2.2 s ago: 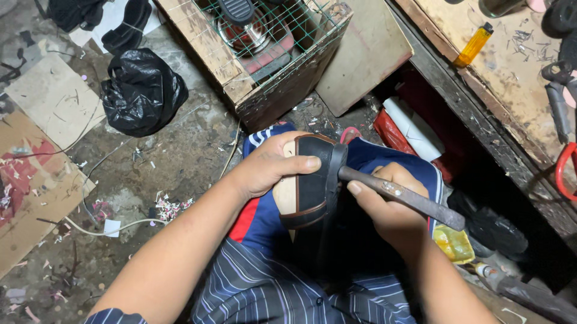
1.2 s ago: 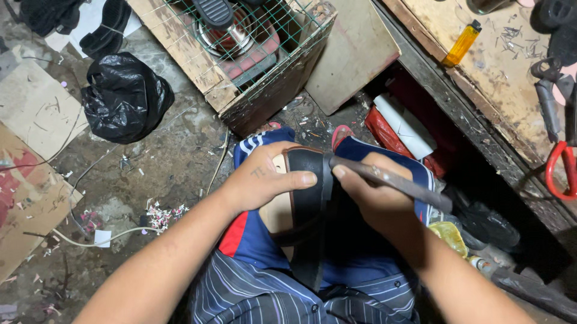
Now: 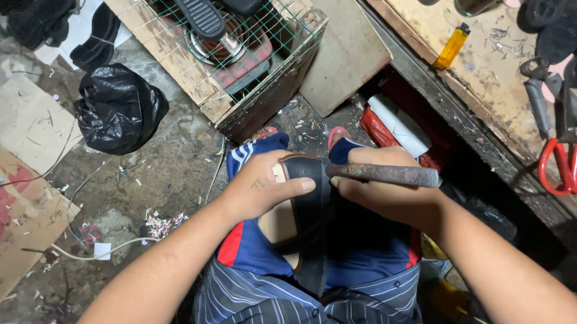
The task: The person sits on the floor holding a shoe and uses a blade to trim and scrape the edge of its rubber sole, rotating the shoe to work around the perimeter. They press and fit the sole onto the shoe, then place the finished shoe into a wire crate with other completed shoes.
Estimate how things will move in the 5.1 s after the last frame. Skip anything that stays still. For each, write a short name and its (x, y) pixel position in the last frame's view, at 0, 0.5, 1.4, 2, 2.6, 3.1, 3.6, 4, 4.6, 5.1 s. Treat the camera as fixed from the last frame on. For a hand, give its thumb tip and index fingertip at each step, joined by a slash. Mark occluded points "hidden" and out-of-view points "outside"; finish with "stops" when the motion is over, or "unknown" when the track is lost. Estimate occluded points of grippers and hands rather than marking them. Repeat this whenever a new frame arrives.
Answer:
black shoe with brown strap: (304, 221) (299, 218) (313, 244) (297, 248) (247, 244) (259, 230) (264, 218) (268, 199) (267, 195) (268, 175)
rusty metal cobbler's tool: (383, 174) (407, 194) (456, 267) (410, 259) (367, 315) (375, 315) (367, 281) (357, 252) (348, 260) (348, 237)
left hand: (310, 187)/(313, 164) (307, 202)/(308, 167) (325, 290)/(307, 214) (308, 289)/(296, 246) (224, 268)/(222, 226) (244, 259)/(224, 215) (251, 248)/(234, 204) (260, 242)/(244, 189) (261, 241)/(238, 185) (263, 210)/(246, 165)
right hand: (343, 184)/(360, 187) (346, 196)/(365, 199) (384, 272)/(411, 276) (343, 269)/(360, 267) (302, 323)/(315, 311) (310, 301)/(322, 298) (302, 301)/(323, 298) (309, 263)/(320, 267) (296, 266)/(300, 260) (299, 244)/(310, 248)

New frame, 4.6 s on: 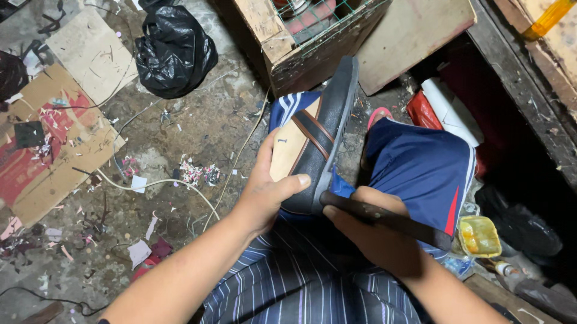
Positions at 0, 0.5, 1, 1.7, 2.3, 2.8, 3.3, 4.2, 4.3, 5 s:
black shoe with brown strap: (315, 141) (320, 121) (320, 125) (315, 137) (316, 128) (317, 121) (350, 132) (357, 190) (356, 190) (351, 191)
rusty metal cobbler's tool: (386, 219) (390, 197) (393, 202) (367, 203) (371, 199) (403, 210) (412, 198) (446, 215) (447, 214) (426, 176)
left hand: (302, 182)/(285, 130) (310, 154)/(298, 109) (315, 162)/(294, 112) (289, 176)/(282, 123) (304, 173)/(276, 107) (305, 168)/(272, 110) (339, 195)/(296, 116) (355, 124)/(356, 112) (354, 126)/(355, 113) (354, 133)/(362, 119)
right hand: (332, 215)/(335, 211) (337, 196)/(347, 202) (345, 202)/(352, 203) (330, 185)/(344, 186) (329, 189)/(340, 194) (359, 194)/(361, 192) (360, 211)/(385, 184) (415, 221)/(422, 219) (411, 217)/(418, 214) (389, 185)/(400, 202)

